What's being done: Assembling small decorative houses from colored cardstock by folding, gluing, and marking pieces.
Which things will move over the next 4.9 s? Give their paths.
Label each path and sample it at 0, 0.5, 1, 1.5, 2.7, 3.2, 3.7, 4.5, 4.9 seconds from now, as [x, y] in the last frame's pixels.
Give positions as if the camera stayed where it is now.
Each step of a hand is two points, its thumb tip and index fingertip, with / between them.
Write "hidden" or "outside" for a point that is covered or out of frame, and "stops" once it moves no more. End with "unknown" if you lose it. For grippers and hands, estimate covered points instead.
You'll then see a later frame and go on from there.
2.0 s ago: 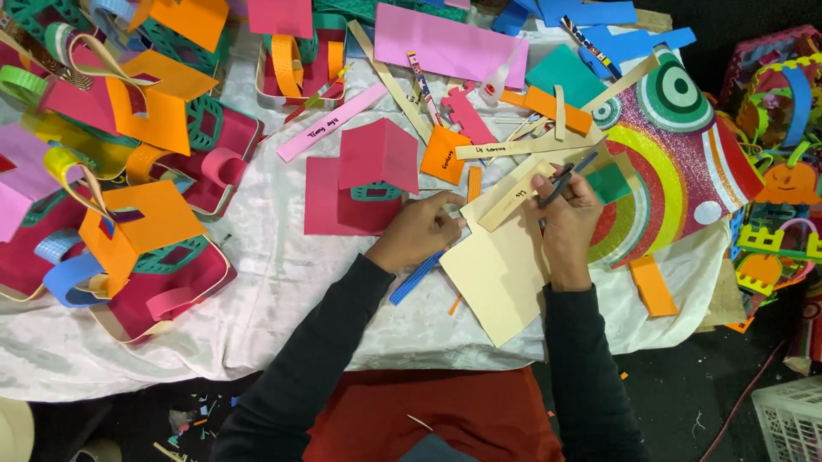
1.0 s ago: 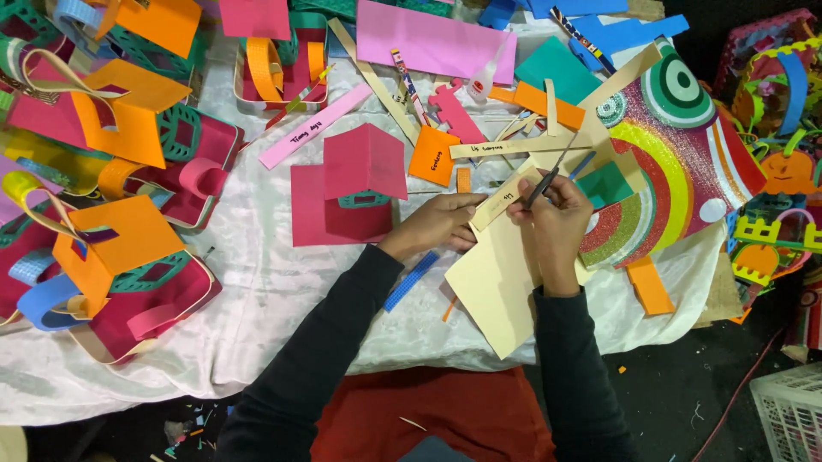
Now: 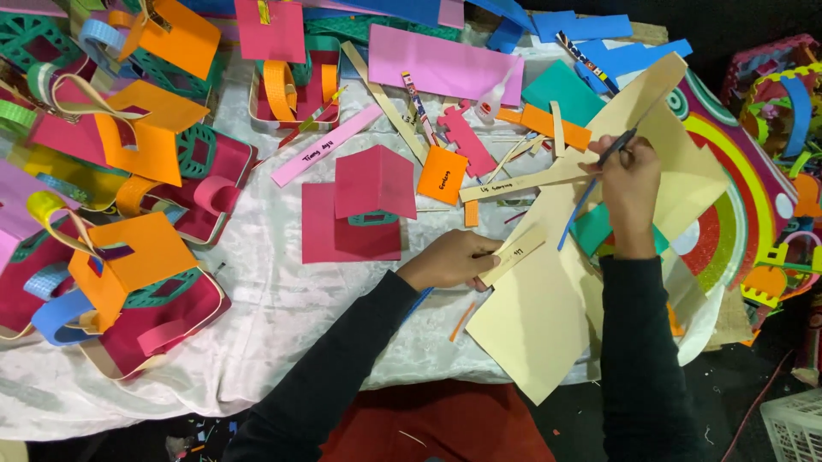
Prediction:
black-handled scissors: [619, 144] [598, 79] [645, 48] [637, 62] [418, 123] [481, 87] [518, 117] [468, 74] [444, 87]
large cream sheet: [555, 289] [562, 284] [562, 289] [564, 288] [521, 305] [534, 295] [540, 295] [525, 302] [520, 308]
short cream strip marked Lis: [514, 255] [519, 249] [518, 252] [518, 250] [489, 257] [512, 249] [512, 250] [507, 251] [499, 257]
long cream strip with handwritten label: hidden hidden [607, 48] [597, 61] [380, 74] [393, 113] stops
long plain cream strip: [384, 103] [384, 103] [384, 103] [384, 103] [384, 103] [401, 88] [427, 128] [414, 146] [414, 146]
light pink rectangular sheet: [444, 67] [444, 67] [444, 67] [444, 67] [444, 67] [444, 67] [444, 67] [436, 48] [438, 51]
left hand: [492, 259]/[504, 247] [495, 259]/[507, 248] [496, 260]/[507, 249] [496, 259]/[507, 247] [490, 255]/[494, 259] [488, 257]/[504, 250] [490, 258]/[502, 253] [489, 256]/[501, 252] [491, 257]/[488, 268]
right hand: [606, 136]/[604, 143] [610, 91]/[622, 80] [617, 54]/[631, 49] [608, 70]/[624, 67] [426, 144]/[431, 127] [460, 114]/[472, 98] [500, 145]/[512, 130] [469, 102]/[478, 81] [453, 107]/[461, 95]

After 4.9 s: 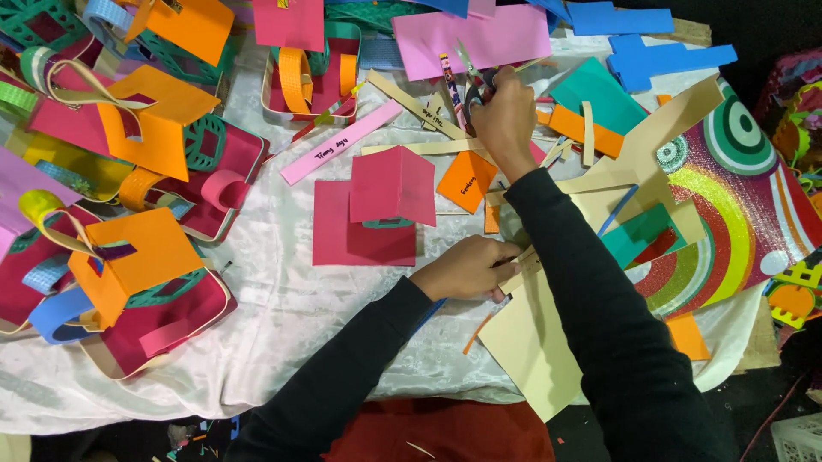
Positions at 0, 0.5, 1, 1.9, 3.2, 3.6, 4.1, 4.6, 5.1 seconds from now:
black-handled scissors: [474, 81] [527, 100] [479, 91] [611, 172] [616, 174] [648, 192] stops
large cream sheet: [539, 326] [555, 311] [551, 308] [546, 297] stops
short cream strip marked Lis: [520, 269] [533, 263] [531, 261] hidden [510, 250] [510, 250] [500, 269] [526, 250] [527, 216]
teal strip: hidden hidden hidden [549, 199] [478, 170] [508, 199] [528, 235] [518, 238] [527, 210]
small glue bottle: hidden [515, 98] [521, 100] [532, 102] stops
left hand: [511, 269]/[507, 280] [510, 269]/[524, 264] [506, 267]/[523, 260] [514, 248]/[520, 223] [461, 200]/[464, 186] [476, 215]/[489, 197] [498, 263]/[484, 254] [488, 263]/[494, 248] [494, 225]/[495, 205]
right hand: [481, 103]/[491, 90] [517, 125]/[532, 119] [506, 100]/[491, 71] [562, 170]/[584, 179] [615, 181]/[626, 182] [571, 184]/[573, 172] [561, 212]/[570, 200] [548, 214]/[558, 204] [560, 196]/[565, 194]

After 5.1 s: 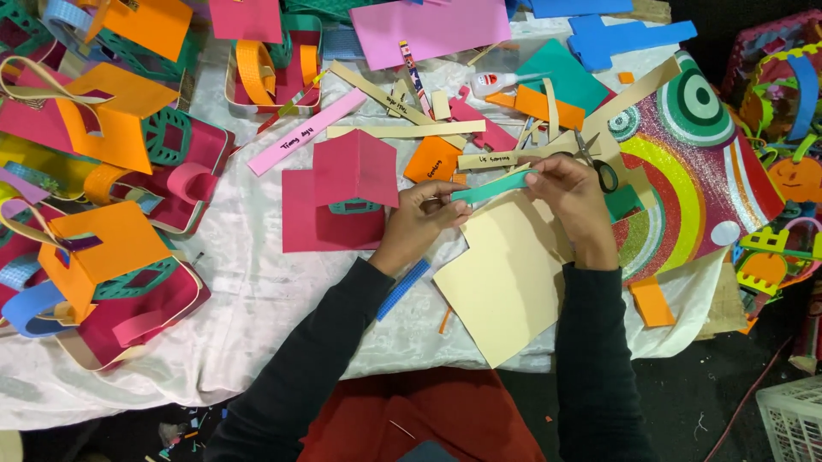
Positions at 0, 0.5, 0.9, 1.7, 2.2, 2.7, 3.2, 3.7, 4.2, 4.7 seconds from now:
short cream strip marked Lis: [496, 196] [501, 170] [501, 169] [501, 173] [503, 178] [500, 174] [445, 184] [511, 162] hidden hidden
teal strip: [492, 189] [495, 183] [496, 181] [501, 180] [503, 183] [500, 182] [441, 173] stops
left hand: [461, 205]/[462, 185] [463, 202]/[464, 184] [461, 204]/[462, 181] [451, 193]/[458, 177] [455, 196]/[462, 182] [453, 192]/[461, 184] [472, 231]/[476, 230] [466, 227]/[460, 207] [464, 233]/[465, 213] [467, 234]/[475, 203]
right hand: [525, 174]/[531, 172] [536, 168]/[543, 163] [538, 165]/[549, 160] [547, 166]/[557, 156] [547, 167]/[551, 156] [542, 173]/[552, 164] [475, 173]/[485, 167] [487, 166]/[500, 149] [552, 165]/[601, 164] [585, 149]/[592, 144]

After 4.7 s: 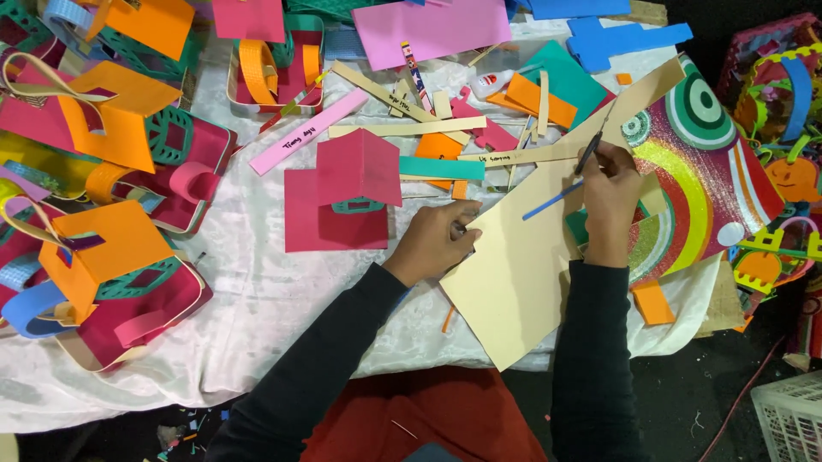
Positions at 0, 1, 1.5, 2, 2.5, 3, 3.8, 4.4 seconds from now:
black-handled scissors: [592, 148] [579, 159] [522, 179] [517, 170] [580, 170] [576, 178] [565, 172] [565, 171]
large cream sheet: [518, 263] [513, 263] [511, 267] [512, 270] [521, 270] [537, 278] [535, 280] [530, 280]
cream strip marked Lis samping: [527, 157] [520, 182] [497, 205] [502, 199] [504, 197] [525, 210] [513, 213] [534, 209]
left hand: [470, 235]/[478, 205] [460, 225]/[470, 207] [450, 212]/[469, 202] [453, 213]/[471, 205] [465, 228]/[474, 211] [474, 251]/[485, 241] [475, 258]/[482, 251] [489, 243]/[489, 244]
right hand: [585, 151]/[592, 146] [554, 186]/[562, 160] [510, 204]/[518, 190] [507, 198]/[520, 183] [558, 191]/[578, 178] [546, 193]/[572, 192] [537, 189]/[570, 184] [534, 189]/[565, 187]

